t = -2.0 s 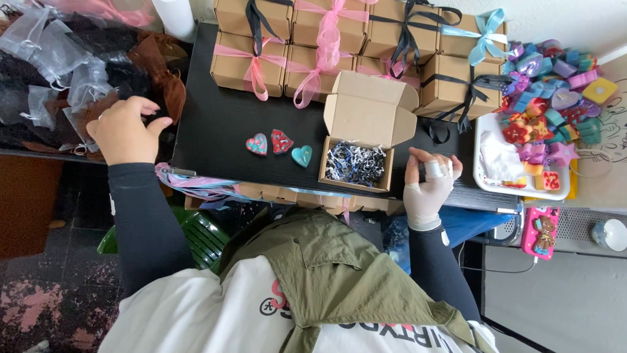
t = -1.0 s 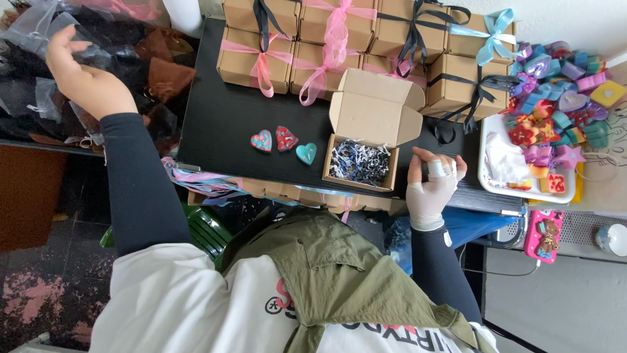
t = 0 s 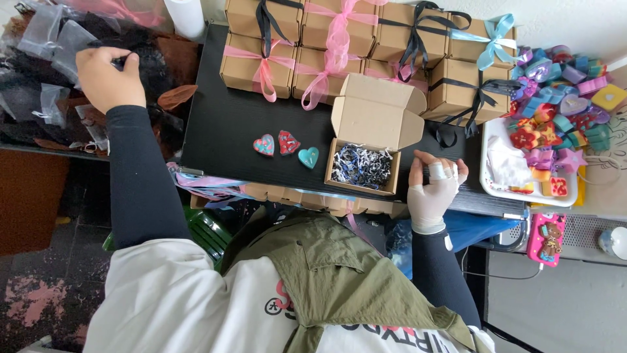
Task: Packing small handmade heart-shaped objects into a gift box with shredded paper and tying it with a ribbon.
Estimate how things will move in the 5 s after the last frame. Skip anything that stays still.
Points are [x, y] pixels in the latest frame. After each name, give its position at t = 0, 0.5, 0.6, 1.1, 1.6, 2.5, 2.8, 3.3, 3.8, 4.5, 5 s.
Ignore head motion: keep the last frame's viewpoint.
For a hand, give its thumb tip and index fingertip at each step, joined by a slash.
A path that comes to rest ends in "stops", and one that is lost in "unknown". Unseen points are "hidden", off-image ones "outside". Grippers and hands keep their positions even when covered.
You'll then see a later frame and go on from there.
teal heart-shaped piece: [309, 157] [309, 157] [309, 157] [309, 157] [309, 157] [309, 157] [309, 157] [309, 157] [309, 157] [299, 156] [327, 149]
sheer grey drawstring pouch: [72, 49] [72, 49] [72, 49] [96, 47] [73, 55] [184, 58] [328, 131] [352, 173] [359, 205] [257, 175] [273, 175]
sheer grey drawstring pouch: hidden hidden hidden hidden hidden [198, 130] [311, 196] [303, 196] [296, 196] [253, 212] hidden
left hand: [131, 59]/[123, 57] [153, 73]/[139, 71] [161, 80]/[145, 73] [77, 42]/[72, 49] [84, 63]/[42, 62] [187, 79]/[207, 85] [313, 154]/[337, 142] [350, 191]/[345, 184] [317, 171]/[317, 153] [278, 189]/[272, 172] [286, 185]/[277, 166]
right hand: [417, 159]/[416, 155] [415, 158]/[414, 154] [415, 158]/[414, 154] [414, 159]/[413, 154] [414, 158]/[413, 153] [421, 162]/[419, 158] [388, 186]/[386, 180] [374, 180]/[376, 176] [384, 206]/[400, 201] [299, 174]/[294, 140] [316, 171]/[326, 136]

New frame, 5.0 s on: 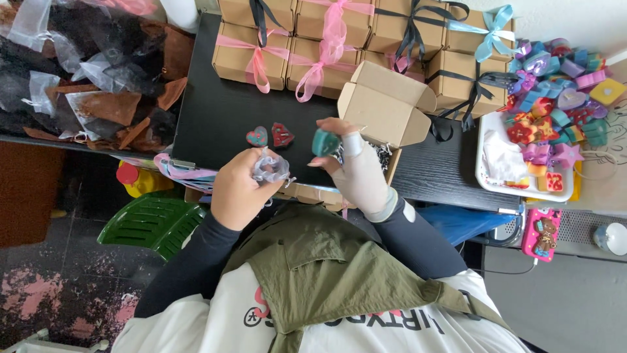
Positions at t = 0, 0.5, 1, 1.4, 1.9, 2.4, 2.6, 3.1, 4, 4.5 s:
teal heart-shaped piece: [324, 143] [334, 187] [328, 193] [329, 190] [341, 193] [349, 220] [340, 226] [333, 222] [368, 221] [366, 208]
sheer grey drawstring pouch: [270, 169] [314, 182] [324, 192] [331, 192] [344, 195] [359, 216] [352, 219] [343, 216] [372, 214] [369, 201]
sheer grey drawstring pouch: hidden hidden hidden hidden hidden [323, 239] hidden hidden [340, 240] [340, 235]
left hand: [283, 180]/[274, 160] [318, 189]/[322, 169] [335, 204]/[335, 182] [349, 207]/[338, 183] [363, 212]/[357, 186] [354, 241]/[363, 209] [345, 209]/[353, 208] [342, 186]/[345, 195] [360, 218]/[367, 199] [364, 200]/[372, 178]
right hand: [313, 165]/[324, 130] [329, 207]/[338, 175] [331, 219]/[329, 180] [338, 219]/[340, 196] [349, 219]/[364, 207] [374, 235]/[386, 222] [372, 223]/[388, 211] [365, 225]/[381, 216] [411, 202]/[424, 206] [374, 208]/[376, 183]

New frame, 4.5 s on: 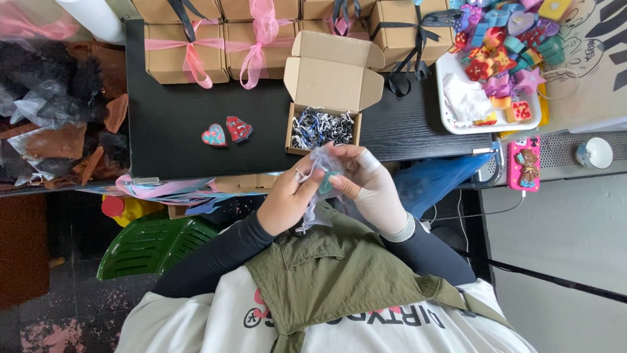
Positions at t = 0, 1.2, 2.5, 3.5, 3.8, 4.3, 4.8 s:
teal heart-shaped piece: [328, 182] [339, 124] stops
pink and blue speckled heart: [214, 135] [214, 135] [348, 165] [352, 169] [348, 169] [326, 202] [351, 180]
sheer grey drawstring pouch: [326, 175] [338, 119] stops
sheer grey drawstring pouch: [308, 216] hidden [284, 160] [311, 150] [307, 153] [309, 177] [320, 194]
left hand: [322, 175]/[328, 149] [278, 155]/[256, 122] [309, 155]/[281, 107] [312, 163]/[289, 136] [299, 162]/[299, 151] [307, 175]/[306, 165] [331, 224]/[317, 206]
right hand: [333, 180]/[331, 154] [345, 127]/[366, 106] [344, 189]/[336, 147] [351, 192]/[334, 153] [346, 191]/[331, 152] [324, 221]/[314, 187] [350, 202]/[339, 169]

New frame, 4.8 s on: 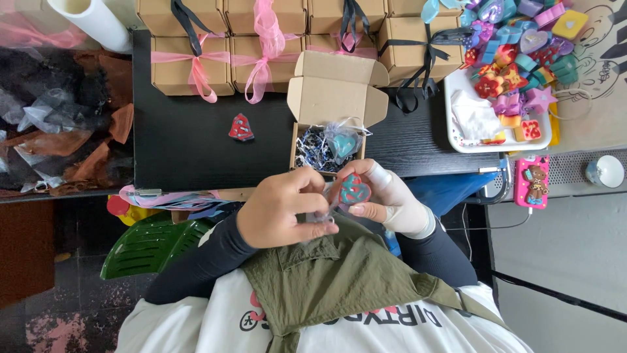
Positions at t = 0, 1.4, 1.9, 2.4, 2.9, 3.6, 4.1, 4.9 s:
pink and blue speckled heart: [354, 190] [346, 207] [327, 200] [328, 183] [339, 190] [328, 193] [317, 188] [322, 198]
sheer grey drawstring pouch: [323, 204] [325, 201] [322, 197] [326, 180] [342, 192] [331, 188] [320, 181] [325, 195]
left hand: [333, 234]/[319, 216] [337, 219]/[329, 191] [338, 218]/[326, 198] [350, 195]/[334, 182] [349, 214]/[349, 183] [322, 168]/[333, 177] [297, 153]/[322, 138] [296, 158]/[308, 129]
right hand: [353, 212]/[342, 179] [340, 231]/[346, 190] [341, 210]/[328, 183] [339, 200]/[345, 180] [350, 192]/[364, 182] [346, 186]/[355, 175] [357, 199]/[369, 192] [389, 204]/[380, 213]

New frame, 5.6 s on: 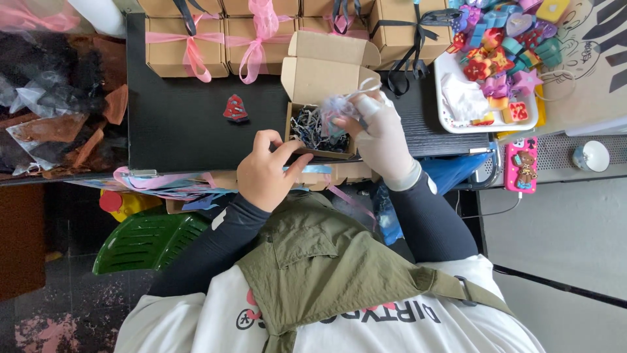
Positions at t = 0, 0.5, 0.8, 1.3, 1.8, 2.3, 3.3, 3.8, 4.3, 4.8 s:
teal heart-shaped piece: hidden hidden hidden hidden [336, 131] [347, 123] [340, 131] stops
pink and blue speckled heart: [335, 120] [294, 114] [294, 112] [299, 112] [304, 126] stops
red speckled bell-shaped piece: [235, 109] [235, 109] [235, 109] [235, 109] [234, 103] [287, 145] [347, 173] [329, 195] [338, 180] [348, 197]
sheer grey drawstring pouch: [336, 115] [287, 115] [290, 108] [293, 108] [301, 122] stops
sheer black drawstring pouch: hidden hidden hidden hidden hidden hidden hidden [297, 151] [307, 159] [306, 203]
left hand: [308, 157]/[298, 147] [293, 161]/[300, 150] [293, 158]/[298, 149] [251, 124]/[214, 80] [252, 117]/[228, 93] [303, 166]/[286, 130] [302, 144]/[298, 108] [212, 116]/[256, 98] [236, 121]/[264, 111] [312, 159]/[329, 169]
right hand: [339, 117]/[346, 103] [300, 126]/[300, 110] [298, 118]/[310, 88] [305, 131]/[300, 111] [325, 125]/[336, 110] [333, 128]/[344, 115] [353, 192]/[335, 157] [326, 218]/[317, 189] [338, 206]/[327, 172] [370, 212]/[339, 192]

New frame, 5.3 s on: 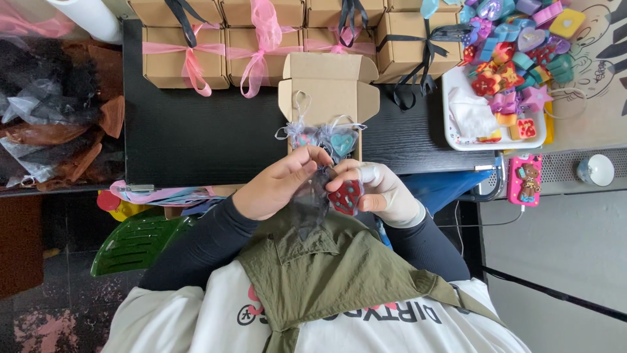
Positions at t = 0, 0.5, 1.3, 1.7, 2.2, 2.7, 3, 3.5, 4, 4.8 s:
red speckled bell-shaped piece: [345, 197] [343, 198] [352, 208] [355, 217] [348, 184] [333, 188] [321, 180] [319, 184] [325, 192] [315, 187]
sheer black drawstring pouch: [311, 204] [309, 204] [314, 209] [318, 204] [312, 180] [319, 184] [319, 181] [319, 181] [327, 187] [317, 181]
left hand: [313, 165]/[328, 167] [312, 175]/[321, 163] [298, 153]/[330, 158] [323, 237]/[345, 210] [316, 184]/[312, 156] [324, 199]/[325, 164] [335, 203]/[325, 163] [338, 210]/[333, 156] [324, 171]/[327, 179] [312, 157]/[318, 161]
right hand: [366, 206]/[336, 190] [362, 207]/[333, 193] [376, 221]/[341, 203] [369, 239]/[342, 215] [350, 204]/[359, 175] [341, 201]/[336, 179] [332, 210]/[349, 180] [327, 204]/[345, 187] [335, 213]/[341, 179] [324, 194]/[335, 184]

